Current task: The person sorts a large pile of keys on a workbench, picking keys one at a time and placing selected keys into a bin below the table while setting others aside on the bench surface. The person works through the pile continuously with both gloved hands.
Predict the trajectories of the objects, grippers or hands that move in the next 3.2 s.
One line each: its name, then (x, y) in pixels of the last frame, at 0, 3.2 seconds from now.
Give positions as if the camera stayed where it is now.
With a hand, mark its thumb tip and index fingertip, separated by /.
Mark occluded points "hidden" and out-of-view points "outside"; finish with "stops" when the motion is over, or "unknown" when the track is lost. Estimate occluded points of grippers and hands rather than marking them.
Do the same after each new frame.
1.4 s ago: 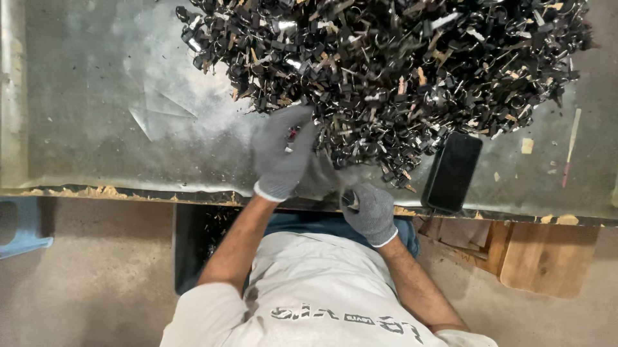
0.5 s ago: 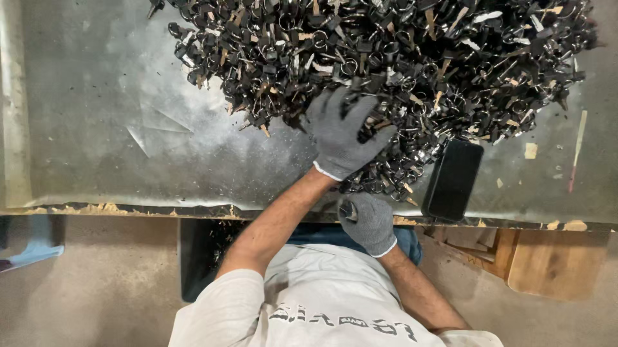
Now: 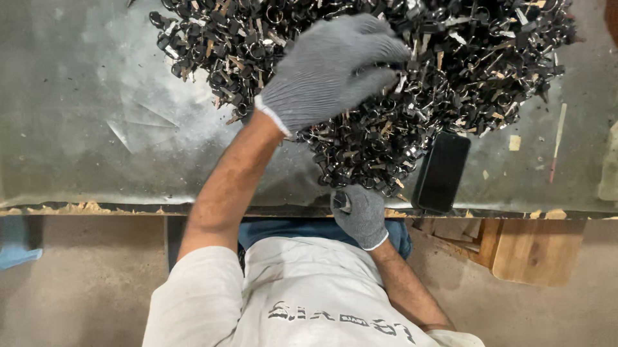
pile of black-headed keys: (372, 72) (396, 69)
left hand: (388, 79)/(394, 58) (447, 52)/outside
right hand: (334, 197)/(344, 189) (337, 214)/(343, 196)

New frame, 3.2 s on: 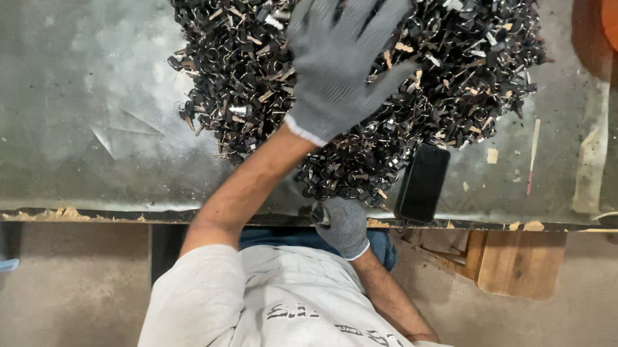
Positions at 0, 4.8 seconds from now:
left hand: (410, 67)/(387, 10) (377, 34)/outside

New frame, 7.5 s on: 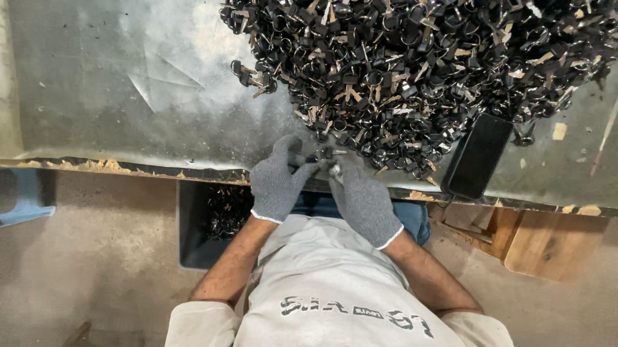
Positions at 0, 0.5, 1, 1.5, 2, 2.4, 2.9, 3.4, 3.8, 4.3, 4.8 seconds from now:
small metal lock cylinder: (335, 171) (324, 164) (326, 157) (328, 150) (325, 167) (325, 162) (318, 160) (327, 158) (328, 155) (329, 153) (330, 150)
left hand: (316, 166)/(298, 142) (310, 168)/(309, 160) (311, 167)/(309, 160) (321, 171)/(312, 165) (308, 160)/(303, 151) (309, 161)/(305, 153) (304, 163)/(304, 152) (306, 161)/(303, 153) (303, 161)/(301, 138) (302, 167)/(301, 142) (305, 167)/(301, 139)
right hand: (332, 183)/(342, 163) (325, 176)/(333, 160) (338, 173)/(344, 165) (334, 168)/(343, 158) (324, 177)/(333, 157) (326, 172)/(329, 153) (320, 168)/(326, 156) (323, 169)/(332, 158) (325, 167)/(333, 161) (323, 166)/(330, 157) (324, 166)/(331, 154)

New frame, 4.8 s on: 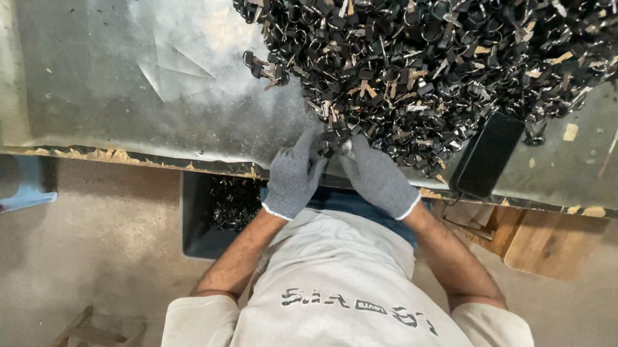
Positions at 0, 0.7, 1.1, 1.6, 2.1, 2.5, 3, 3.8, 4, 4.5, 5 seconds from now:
small metal lock cylinder: (346, 147) (333, 158) (337, 159) (341, 161) (343, 164) (340, 162) (331, 158) (332, 157) hidden hidden hidden
black-headed keys on a ring: hidden (331, 146) (333, 147) (182, 43) hidden hidden hidden hidden hidden hidden hidden
black-headed keys on a ring: hidden hidden hidden hidden (344, 138) (337, 147) (333, 146) (333, 147) hidden hidden hidden
left hand: (320, 163)/(317, 135) (321, 161)/(319, 152) (325, 170)/(319, 169) (317, 138)/(322, 124) (328, 157)/(333, 137) (327, 162)/(318, 145) (320, 163)/(320, 153) (324, 161)/(325, 152) (324, 159)/(322, 152) (320, 159)/(320, 135) (322, 163)/(320, 152)
right hand: (339, 162)/(347, 150) (336, 168)/(345, 150) (341, 170)/(348, 165) (337, 171)/(348, 140) (340, 174)/(350, 148) (339, 175)/(349, 155) (334, 173)/(345, 162) (338, 168)/(347, 160) (341, 167)/(352, 150) (337, 166)/(344, 153) (335, 164)/(348, 155)

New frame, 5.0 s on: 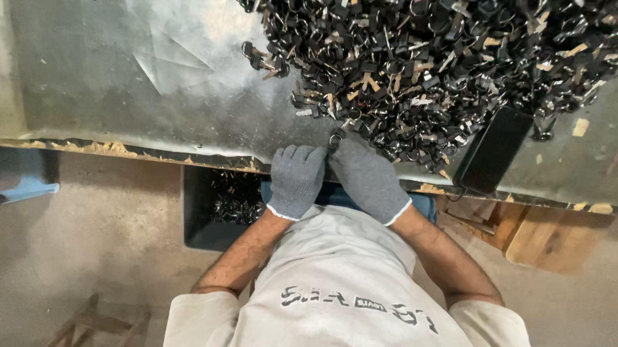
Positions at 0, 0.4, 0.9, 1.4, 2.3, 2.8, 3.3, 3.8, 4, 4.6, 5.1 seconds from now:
black-headed keys on a ring: hidden hidden (332, 148) (328, 142) (72, 45) stops
left hand: (324, 158)/(322, 147) (327, 162)/(321, 161) (324, 152)/(323, 139) (318, 154)/(321, 146) (320, 153)/(316, 134) (316, 155)/(319, 143) (327, 143)/(341, 125) (316, 147)/(321, 135) (316, 149)/(320, 135) (318, 153)/(322, 140) (316, 153)/(326, 136)
right hand: (338, 159)/(351, 150) (340, 164)/(347, 156) (332, 172)/(342, 157) (338, 157)/(341, 149) (337, 158)/(348, 147) (333, 157)/(340, 142) (334, 169)/(349, 159) (330, 156)/(341, 136) (338, 154)/(346, 141) (344, 147)/(349, 140) (337, 157)/(340, 151)

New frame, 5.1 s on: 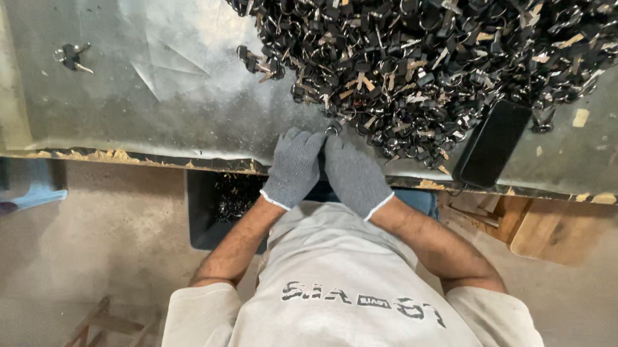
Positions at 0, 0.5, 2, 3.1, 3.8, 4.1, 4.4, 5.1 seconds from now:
small metal lock cylinder: hidden hidden (340, 154) hidden hidden hidden hidden (327, 146)
left hand: (314, 153)/(324, 136) (320, 153)/(315, 150) (318, 149)/(316, 137) (324, 149)/(326, 131) (320, 147)/(320, 138) (321, 147)/(322, 137) (320, 149)/(322, 139) (318, 151)/(326, 133)
right hand: (336, 156)/(338, 150) (338, 158)/(350, 143) (338, 165)/(352, 150) (336, 173)/(342, 148) (332, 155)/(341, 148) (338, 152)/(344, 145) (339, 143)/(347, 141) (327, 159)/(336, 148)

